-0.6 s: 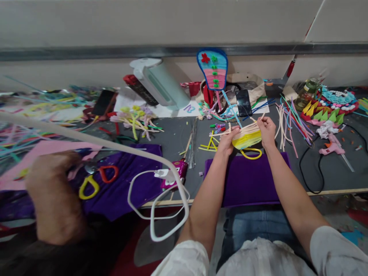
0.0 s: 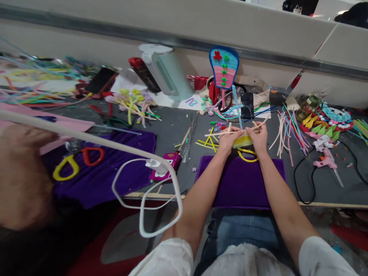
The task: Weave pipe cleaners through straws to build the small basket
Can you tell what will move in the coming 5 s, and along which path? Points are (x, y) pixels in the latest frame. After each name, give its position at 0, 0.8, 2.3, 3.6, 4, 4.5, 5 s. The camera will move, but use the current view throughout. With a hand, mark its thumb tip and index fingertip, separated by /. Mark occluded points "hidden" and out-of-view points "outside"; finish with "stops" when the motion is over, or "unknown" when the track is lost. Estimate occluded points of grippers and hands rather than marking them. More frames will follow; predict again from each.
left hand: (245, 131)/(240, 132) (242, 131)/(238, 132) (240, 129)/(243, 126) (244, 132)/(242, 127) (245, 133)/(243, 128) (245, 133)/(244, 127) (243, 132)/(244, 123)
right hand: (247, 128)/(255, 125) (258, 124)/(257, 126) (253, 125)/(256, 127) (248, 126)/(249, 128) (248, 126)/(251, 129) (248, 127)/(249, 129) (244, 130)/(245, 129)

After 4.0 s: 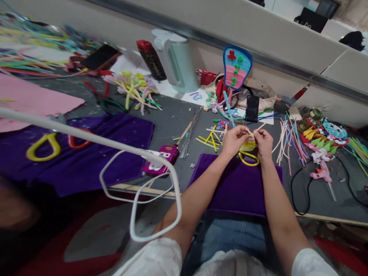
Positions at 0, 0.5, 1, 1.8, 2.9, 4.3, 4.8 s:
left hand: (250, 137)/(249, 132) (250, 137)/(249, 131) (247, 135)/(250, 127) (247, 135)/(247, 130) (248, 137)/(252, 129) (250, 137)/(253, 130) (253, 136)/(258, 129)
right hand: (254, 131)/(256, 133) (253, 131)/(254, 133) (249, 134)/(250, 133) (252, 135)/(248, 133) (259, 130)/(258, 133) stops

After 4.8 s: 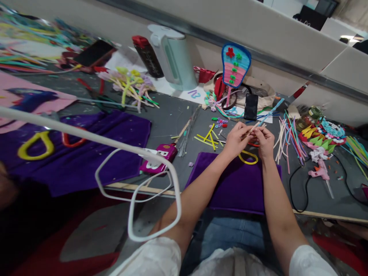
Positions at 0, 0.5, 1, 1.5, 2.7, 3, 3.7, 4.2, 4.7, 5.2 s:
yellow and pale pink woven pipe cleaner basket: (251, 135) (251, 135) (252, 136) (246, 127) (238, 128) (241, 129) (247, 130) (247, 133) (245, 126) (229, 120)
left hand: (252, 135)/(257, 127) (253, 134)/(256, 131) (254, 134)/(254, 135) (252, 134)/(251, 137) (253, 135)/(250, 140) (253, 135)/(249, 140) (251, 135)/(250, 139) (253, 133)/(252, 135) (251, 134)/(253, 136) (250, 135)/(249, 139)

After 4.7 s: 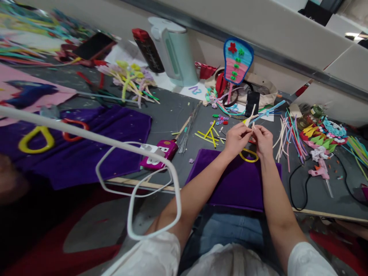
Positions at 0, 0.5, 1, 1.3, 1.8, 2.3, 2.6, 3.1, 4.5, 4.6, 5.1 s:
yellow and pale pink woven pipe cleaner basket: (247, 123) (230, 117) (226, 117) (228, 117) (224, 118) (238, 119) (226, 118) (233, 118) (228, 118) (226, 118) (230, 118)

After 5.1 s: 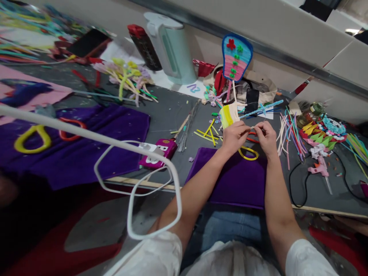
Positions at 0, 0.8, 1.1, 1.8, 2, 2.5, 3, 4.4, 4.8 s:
yellow and pale pink woven pipe cleaner basket: (229, 116) (227, 119) (244, 139) (224, 118) (225, 118) (241, 139) (221, 120) (251, 146) (244, 145)
left hand: (249, 130)/(252, 133) (250, 131)/(251, 135) (255, 137)/(254, 138) (248, 131)/(247, 135) (249, 131)/(249, 134) (252, 135)/(252, 136) (248, 130)/(246, 134) (242, 126)/(240, 128) (243, 130)/(240, 126)
right hand: (255, 127)/(254, 131) (253, 125)/(253, 128) (257, 128)/(256, 132) (253, 124)/(254, 129) (254, 125)/(253, 128) (258, 124)/(255, 129) (253, 125)/(251, 128) (268, 129)/(267, 132) (266, 128)/(262, 131)

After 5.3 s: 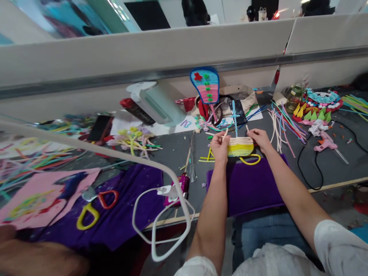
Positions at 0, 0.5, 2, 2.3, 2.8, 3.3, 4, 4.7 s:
left hand: (229, 136)/(225, 134) (223, 134)/(218, 135) (227, 135)/(226, 138) (229, 135)/(228, 138) (223, 133)/(225, 137) (229, 135)/(229, 137) stops
right hand: (247, 133)/(248, 135) (251, 130)/(250, 132) (248, 132)/(249, 134) (249, 131)/(250, 131) (258, 123)/(258, 124) (255, 126)/(256, 129) (241, 135)/(240, 136) (237, 140)/(235, 140)

